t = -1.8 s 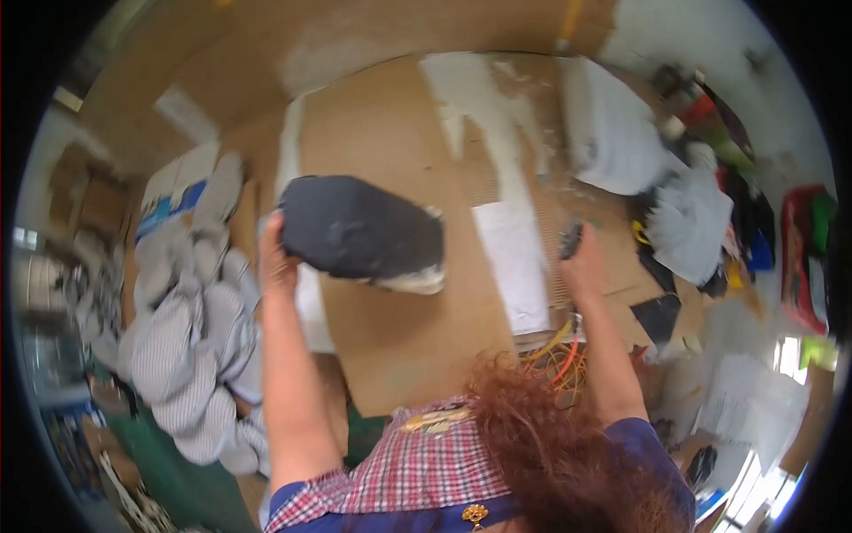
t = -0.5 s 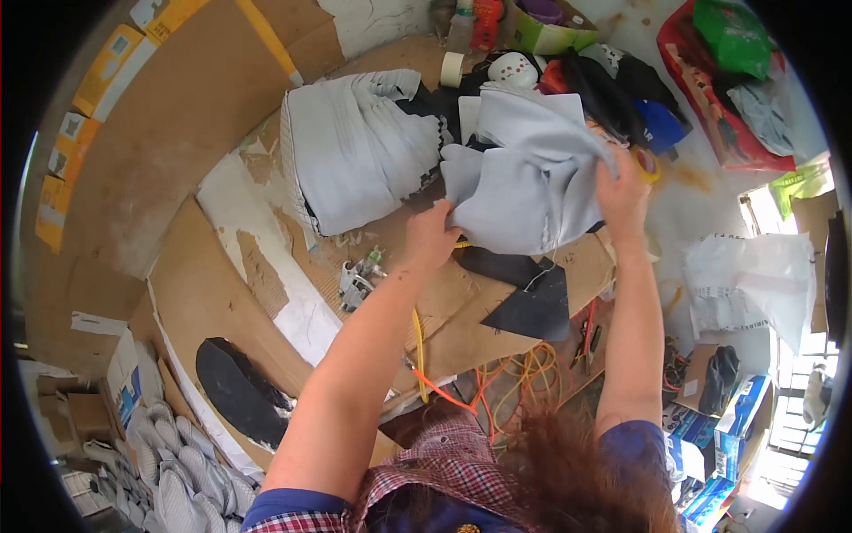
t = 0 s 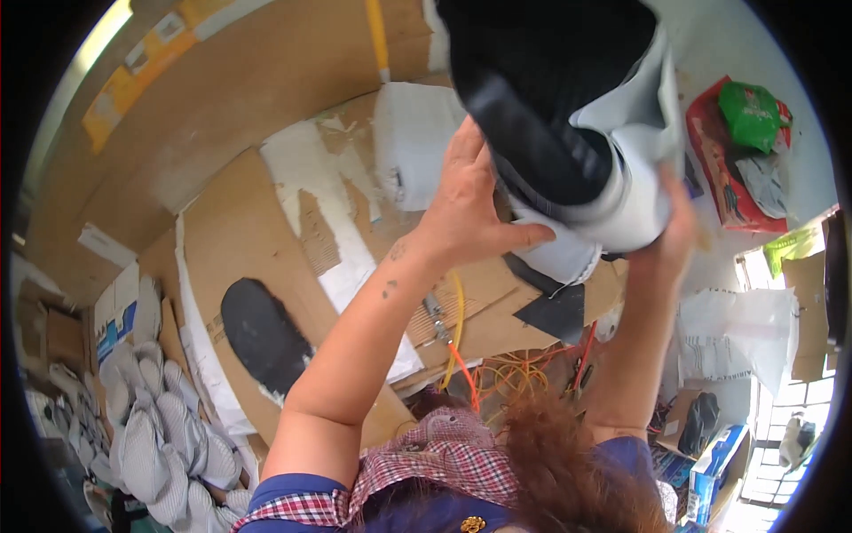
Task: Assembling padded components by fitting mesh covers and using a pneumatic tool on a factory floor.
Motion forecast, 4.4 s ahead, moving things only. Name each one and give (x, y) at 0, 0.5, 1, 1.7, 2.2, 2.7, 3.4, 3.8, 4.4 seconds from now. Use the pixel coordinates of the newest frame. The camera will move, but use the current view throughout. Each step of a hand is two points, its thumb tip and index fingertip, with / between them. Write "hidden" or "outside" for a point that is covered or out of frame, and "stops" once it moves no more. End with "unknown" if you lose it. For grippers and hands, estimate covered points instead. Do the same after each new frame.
metal pneumatic spray gun: (434, 312) (434, 312) (434, 312) (434, 312) (434, 312) (434, 312) (434, 312) (434, 312) (415, 266)
grey shoe upper with quilted sole: (586, 133) (290, 484) (256, 453) (260, 321) (277, 364) (287, 381) (285, 326) (276, 343) (252, 350)
left hand: (529, 217)/(508, 129) (305, 488)/(302, 455) (211, 433)/(219, 398) (231, 349)/(240, 341) (301, 398)/(315, 389) (327, 413)/(341, 406) (273, 374)/(285, 368) (303, 395)/(308, 391) (260, 350)/(219, 343)
right hand: (668, 168)/(651, 150) (399, 415)/(388, 406) (317, 393)/(307, 393) (303, 274)/(295, 281) (326, 345)/(319, 328) (355, 376)/(351, 354) (342, 354)/(343, 340) (343, 349)/(344, 335) (448, 286)/(443, 252)

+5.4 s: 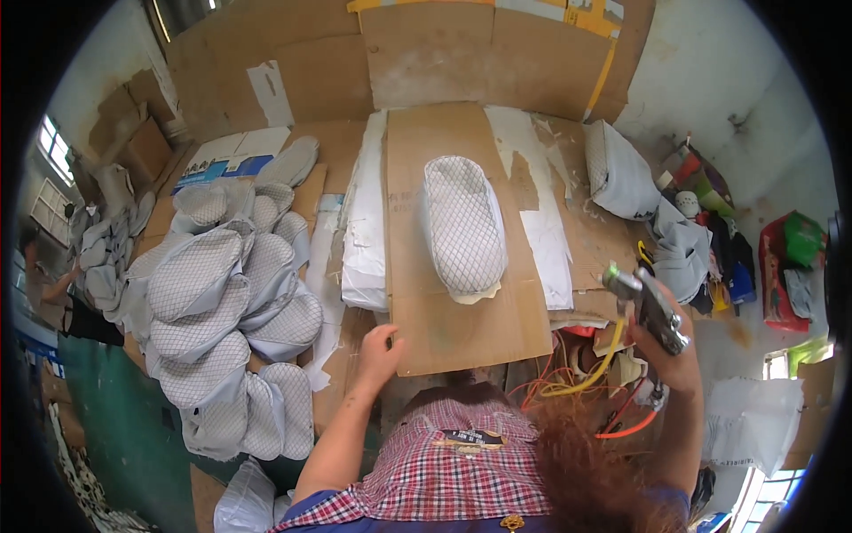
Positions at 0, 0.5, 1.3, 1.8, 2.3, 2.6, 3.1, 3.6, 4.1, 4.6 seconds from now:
metal pneumatic spray gun: (648, 304) (658, 345) (665, 414) (682, 354) (680, 268) (599, 245) (559, 258) stops
grey shoe upper with quilted sole: (463, 227) (463, 227) (463, 227) (463, 227) (468, 224) (468, 223) (484, 208) (501, 191) (339, 139) (215, 371)
grey shoe upper with quilted sole: hidden hidden hidden hidden hidden hidden (480, 269) (483, 247) (435, 254) (435, 265)
left hand: (400, 342)/(394, 329) (366, 366)/(363, 358) (349, 363)/(347, 356) (426, 314)/(424, 308) (442, 286)/(443, 288) (435, 278)/(432, 280) (445, 252)/(440, 255) (453, 214)/(451, 216) (241, 82)/(252, 75) (164, 330)/(167, 323)
right hand: (633, 330)/(643, 277) (643, 378)/(653, 319) (656, 443)/(662, 388) (676, 384)/(676, 332) (677, 297)/(672, 253) (593, 258)/(597, 227) (490, 286)/(479, 281) (491, 264)/(487, 269) (511, 253)/(504, 251) (517, 234)/(502, 229)

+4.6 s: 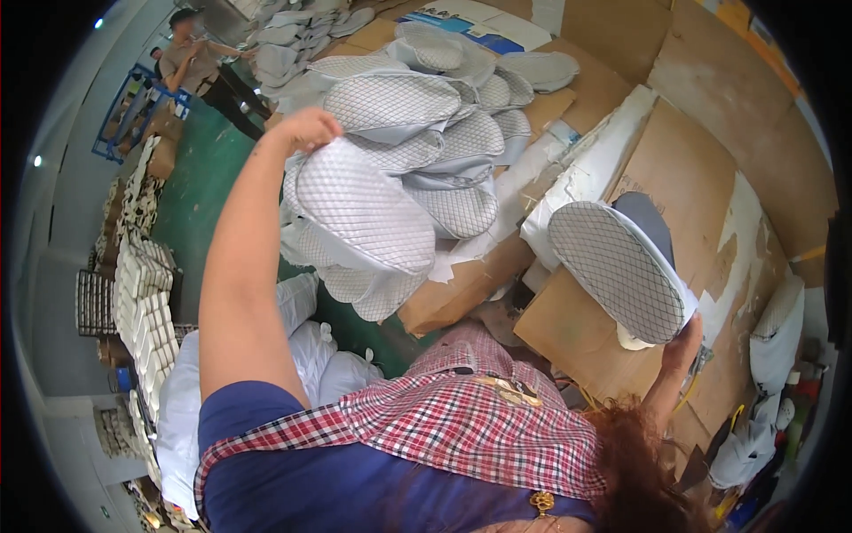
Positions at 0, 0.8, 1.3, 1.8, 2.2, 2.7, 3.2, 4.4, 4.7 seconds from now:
grey shoe upper with quilted sole: (359, 207) (370, 236) stops
grey shoe upper with quilted sole: (619, 270) (662, 158) (621, 259) (651, 171) (630, 279) (657, 190) (652, 240) (639, 280) (631, 278)
left hand: (330, 138)/(337, 133) (646, 179)/(654, 162) (613, 319)/(616, 317) (637, 214)/(636, 207) (617, 339)/(619, 328) (626, 175)/(643, 175) (622, 272)/(627, 257) (597, 317)/(595, 311) (594, 326)/(593, 331)
right hand: (696, 313)/(689, 296) (723, 214)/(719, 196) (673, 311)/(658, 299) (710, 212)/(705, 190) (675, 325)/(667, 313) (699, 196)/(690, 165) (685, 287)/(677, 274) (644, 336)/(641, 335) (638, 339)/(637, 333)

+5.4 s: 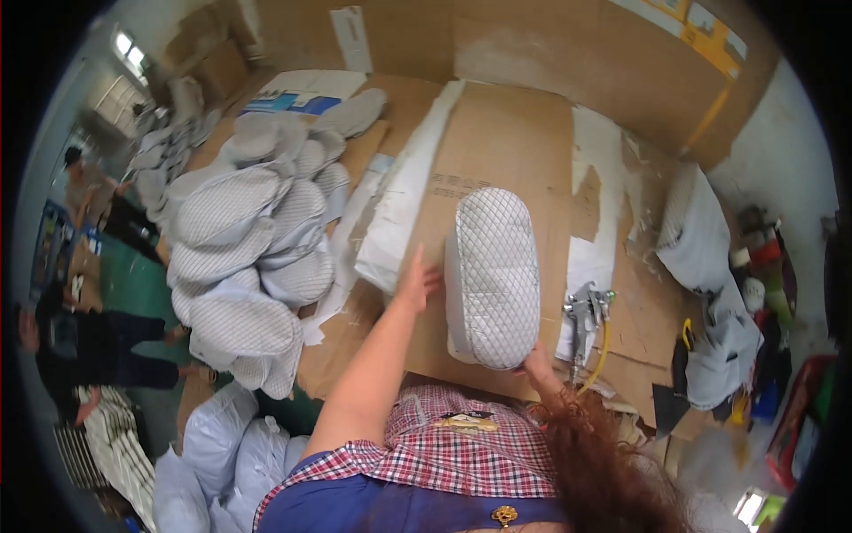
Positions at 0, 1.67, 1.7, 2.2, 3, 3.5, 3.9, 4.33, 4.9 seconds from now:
metal pneumatic spray gun: (586, 313) (586, 313) (586, 313) (586, 313) (647, 381) (633, 477) (628, 516) outside outside
grey shoe upper with quilted sole: (494, 277) (516, 253) (515, 255) (522, 253) (516, 265) (515, 274) stops
left hand: (423, 251)/(433, 259) (515, 196)/(513, 189) (517, 201)/(515, 192) (515, 199)/(509, 174) (486, 303)/(471, 312) (438, 344)/(432, 346) (345, 394)/(346, 397) (360, 382)/(361, 383) (432, 352)/(433, 351)
right hand: (519, 339)/(518, 329) (527, 299)/(549, 282) (527, 300)/(550, 283) (510, 263)/(518, 235) (633, 406)/(651, 358) (608, 489)/(636, 452) (603, 528)/(639, 489) outside/(611, 531) outside/(632, 502)

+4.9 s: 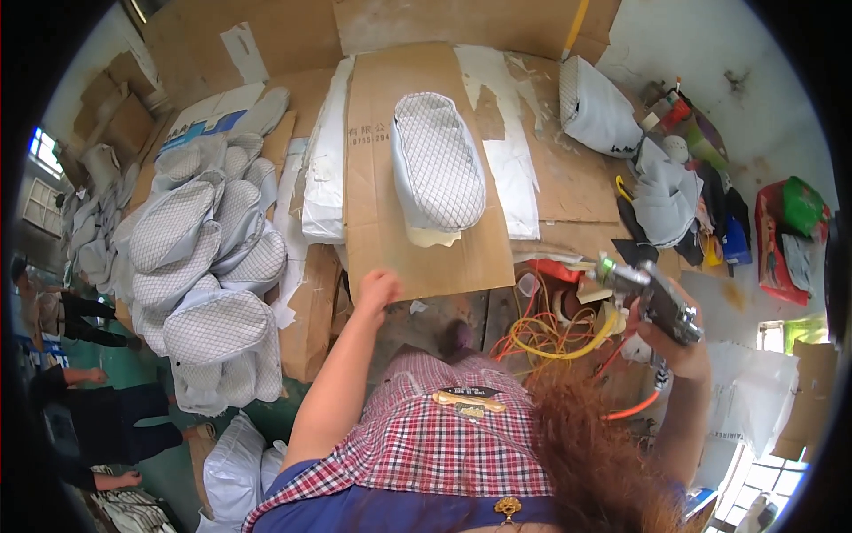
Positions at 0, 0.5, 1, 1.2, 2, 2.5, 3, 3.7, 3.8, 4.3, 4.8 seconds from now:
metal pneumatic spray gun: (652, 297) (658, 210) (545, 170) (545, 170) hidden hidden hidden hidden hidden hidden hidden
grey shoe upper with quilted sole: (438, 163) (441, 156) (452, 104) (449, 93) (343, 21) (137, 241) (380, 520) (509, 466) (510, 474) (512, 481) (509, 482)
grey shoe upper with quilted sole: hidden hidden hidden hidden hidden (254, 136) (241, 201) (323, 369) (330, 368) (335, 354) (336, 355)
left hand: (394, 274)/(395, 274) (432, 220)/(429, 224) (414, 122)/(416, 122) (411, 92)/(413, 93) (282, 26)/(284, 29) (114, 283)/(120, 274) (387, 502)/(385, 503) (536, 496)/(538, 497) (540, 505)/(541, 505) (533, 532)/(533, 532) (533, 529)/(534, 528)
right hand: (638, 334)/(638, 281) (649, 243)/(645, 205) (498, 193)/(495, 178) (477, 128)/(457, 121) (385, 32)/(373, 26) (274, 53)/(262, 61) (198, 167)/(194, 178) (289, 336)/(287, 349) (299, 337)/(297, 348) (304, 325)/(303, 334) (305, 326)/(303, 337)

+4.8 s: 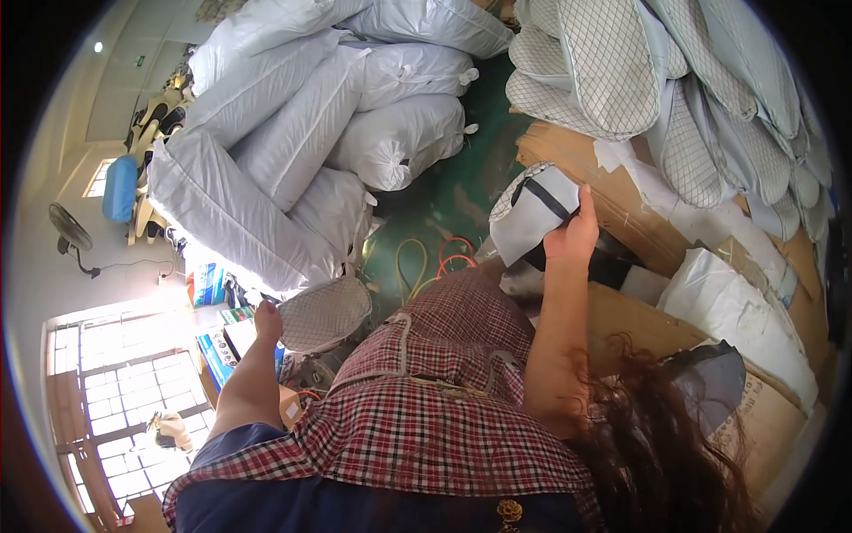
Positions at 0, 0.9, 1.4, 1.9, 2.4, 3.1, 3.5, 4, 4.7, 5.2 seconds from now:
grey shoe upper with quilted sole: (324, 314) (331, 313) (334, 313) (345, 280) (360, 81) (334, 28) outside hidden outside outside
grey shoe upper with quilted sole: (534, 212) (534, 212) (536, 222) (531, 212) (486, 144) (477, 29) outside (710, 267) hidden (668, 397)
left hand: (272, 308)/(272, 309) (286, 307)/(286, 306) (297, 306)/(297, 306) (304, 259)/(303, 251) (298, 84)/(288, 54) (293, 21)/(297, 18) unknown
right hand: (587, 189)/(575, 176) (587, 187)/(573, 174) (591, 198)/(578, 187) (576, 197)/(566, 189) (510, 123)/(505, 130) (510, 12)/(500, 13) outside (763, 339)/(764, 298) unknown

